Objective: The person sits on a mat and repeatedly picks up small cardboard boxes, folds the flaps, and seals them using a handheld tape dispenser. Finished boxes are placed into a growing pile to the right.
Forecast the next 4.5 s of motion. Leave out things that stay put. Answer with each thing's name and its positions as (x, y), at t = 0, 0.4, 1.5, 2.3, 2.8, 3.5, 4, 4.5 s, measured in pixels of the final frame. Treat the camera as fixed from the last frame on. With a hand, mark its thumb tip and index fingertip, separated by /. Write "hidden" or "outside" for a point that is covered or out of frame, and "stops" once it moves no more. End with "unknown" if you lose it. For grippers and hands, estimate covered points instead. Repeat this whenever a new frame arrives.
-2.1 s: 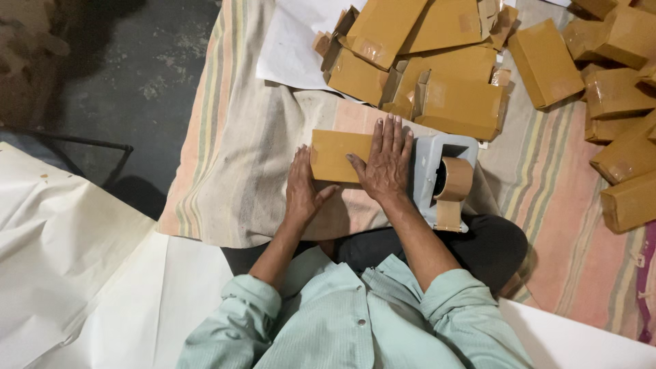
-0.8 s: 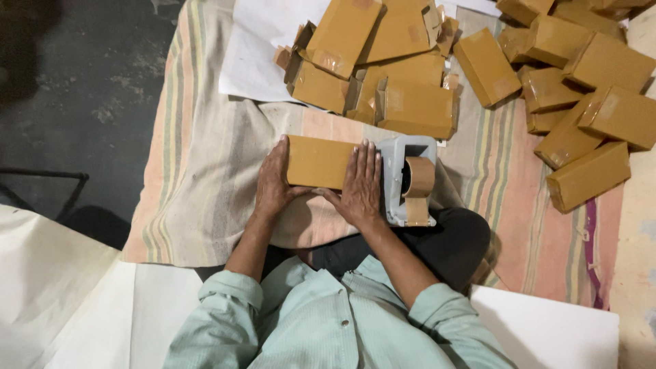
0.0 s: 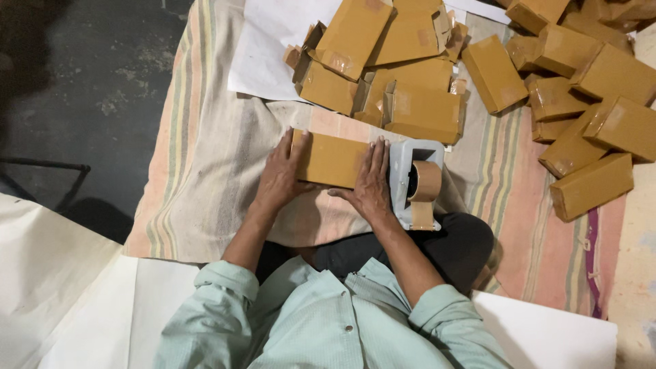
brown cardboard box: (334, 160) (339, 160) (346, 165) (331, 173) stops
left hand: (315, 191)/(303, 133) (327, 195)/(318, 125) (334, 194)/(330, 133) (329, 205)/(315, 149) (331, 209)/(340, 148) (330, 207)/(338, 149) (331, 206)/(327, 147) (328, 203)/(325, 147)
right hand: (328, 194)/(375, 144) (330, 192)/(376, 145) (334, 200)/(374, 145) (329, 208)/(352, 142) stops

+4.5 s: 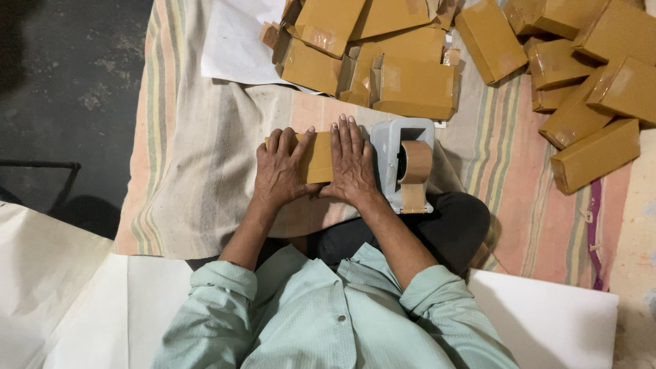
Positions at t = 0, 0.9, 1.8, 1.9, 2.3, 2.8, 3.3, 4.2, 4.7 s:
brown cardboard box: (313, 158) (318, 157) (350, 129) (449, 73) outside (624, 124) stops
grey tape dispenser with brown tape: (404, 165) (404, 165) (404, 165) (404, 165) (404, 165) (399, 165) (381, 149) (384, 156) (384, 156)
left hand: (317, 189)/(309, 131) (318, 194)/(320, 130) (313, 180)/(266, 122) (312, 176)/(281, 132) (323, 188)/(316, 160) (396, 181)/(371, 143) (372, 161)/(355, 128) (353, 153)/(353, 135) (353, 152)/(350, 130)
right hand: (318, 198)/(337, 126) (317, 195)/(344, 132) (398, 152)/(390, 148) (494, 117)/(486, 115) (569, 137)/(527, 131) (442, 166)/(407, 153) (418, 158)/(389, 143) (435, 141)/(426, 135) (403, 121)/(409, 61)

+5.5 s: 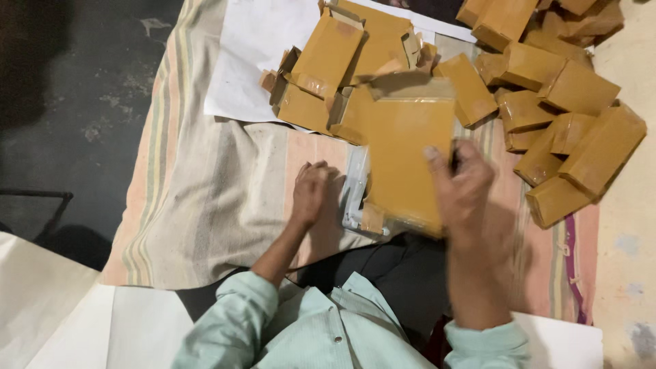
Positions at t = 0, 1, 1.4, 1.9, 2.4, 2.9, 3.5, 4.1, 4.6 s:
brown cardboard box: (410, 159) (291, 228) (292, 235) (298, 240) (301, 245) (301, 245) (303, 222) (302, 218) (322, 217)
left hand: (325, 168)/(335, 166) (279, 196)/(261, 173) (284, 193)/(271, 188) (276, 190)/(281, 189) (280, 196)/(271, 186) (288, 193)/(290, 195) (277, 178)/(275, 174) (290, 171)/(284, 164) (285, 252)/(286, 192)
right hand: (428, 150)/(439, 155) (303, 208)/(317, 182) (296, 196)/(306, 171) (314, 184)/(310, 189) (311, 180)/(305, 182) (312, 192)/(303, 192) (303, 193)/(310, 173) (296, 189)/(308, 160) (315, 183)/(299, 185)

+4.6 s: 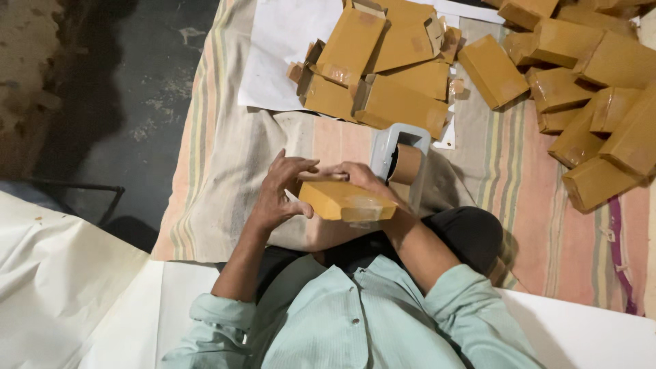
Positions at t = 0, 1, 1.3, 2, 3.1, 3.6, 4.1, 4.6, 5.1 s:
brown cardboard box: (346, 200) (329, 226) (325, 226) (328, 235) (327, 236) (323, 248) (323, 249) (325, 251) (328, 247)
left hand: (311, 218)/(312, 168) (301, 183)/(305, 190) (300, 187)/(291, 168) (311, 191)/(310, 181) (335, 206)/(336, 194) (355, 231)/(379, 198) stops
right hand: (340, 171)/(325, 174) (334, 193)/(345, 176) (332, 200)/(337, 187) (342, 186)/(337, 184) (345, 222)/(358, 194) (399, 194)/(393, 202) (402, 190)/(402, 202) (393, 231)/(388, 236) (383, 228)/(383, 240)

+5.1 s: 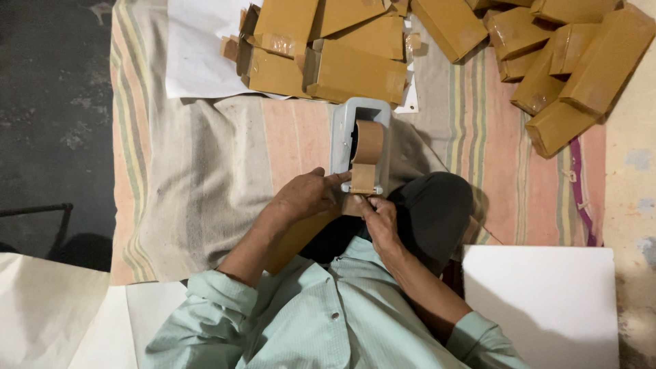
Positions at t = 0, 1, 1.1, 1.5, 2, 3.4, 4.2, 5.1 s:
brown cardboard box: (299, 234) (270, 253) (269, 254) (271, 254) (288, 199) (272, 151) (285, 168) (275, 147)
left hand: (326, 206)/(346, 174) (287, 252)/(235, 242) (285, 254)/(236, 243) (289, 260)/(243, 246) (288, 209)/(280, 192) (272, 147)/(254, 133) (286, 147)/(275, 113) (288, 188)/(239, 126)
right hand: (355, 202)/(357, 214) (303, 238)/(305, 253) (301, 240)/(305, 254) (296, 245)/(308, 256) (298, 197)/(304, 209) (295, 152)/(307, 125) (268, 208)/(295, 156) (280, 182)/(303, 137)

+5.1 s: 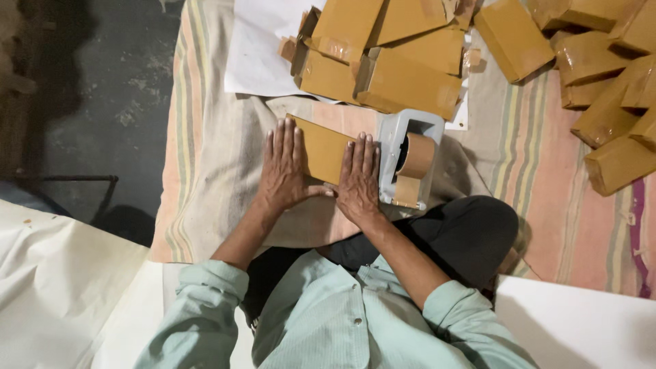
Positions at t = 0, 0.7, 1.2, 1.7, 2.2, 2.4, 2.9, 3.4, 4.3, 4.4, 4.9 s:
left hand: (332, 194)/(293, 129) (320, 197)/(303, 126) (310, 192)/(298, 119) (317, 187)/(288, 122) (318, 188)/(285, 124) (317, 186)/(287, 123) (305, 190)/(292, 131) (303, 127)/(286, 114) (328, 190)/(325, 128) (312, 195)/(323, 130) (307, 190)/(323, 131)
right hand: (323, 187)/(352, 145) (320, 187)/(351, 145) (321, 184)/(363, 146) (322, 181)/(363, 130) (320, 193)/(354, 147) (316, 195)/(353, 140) (321, 191)/(337, 141) (321, 148)/(337, 129) (319, 194)/(342, 143) (314, 192)/(337, 138) (334, 186)/(337, 135)

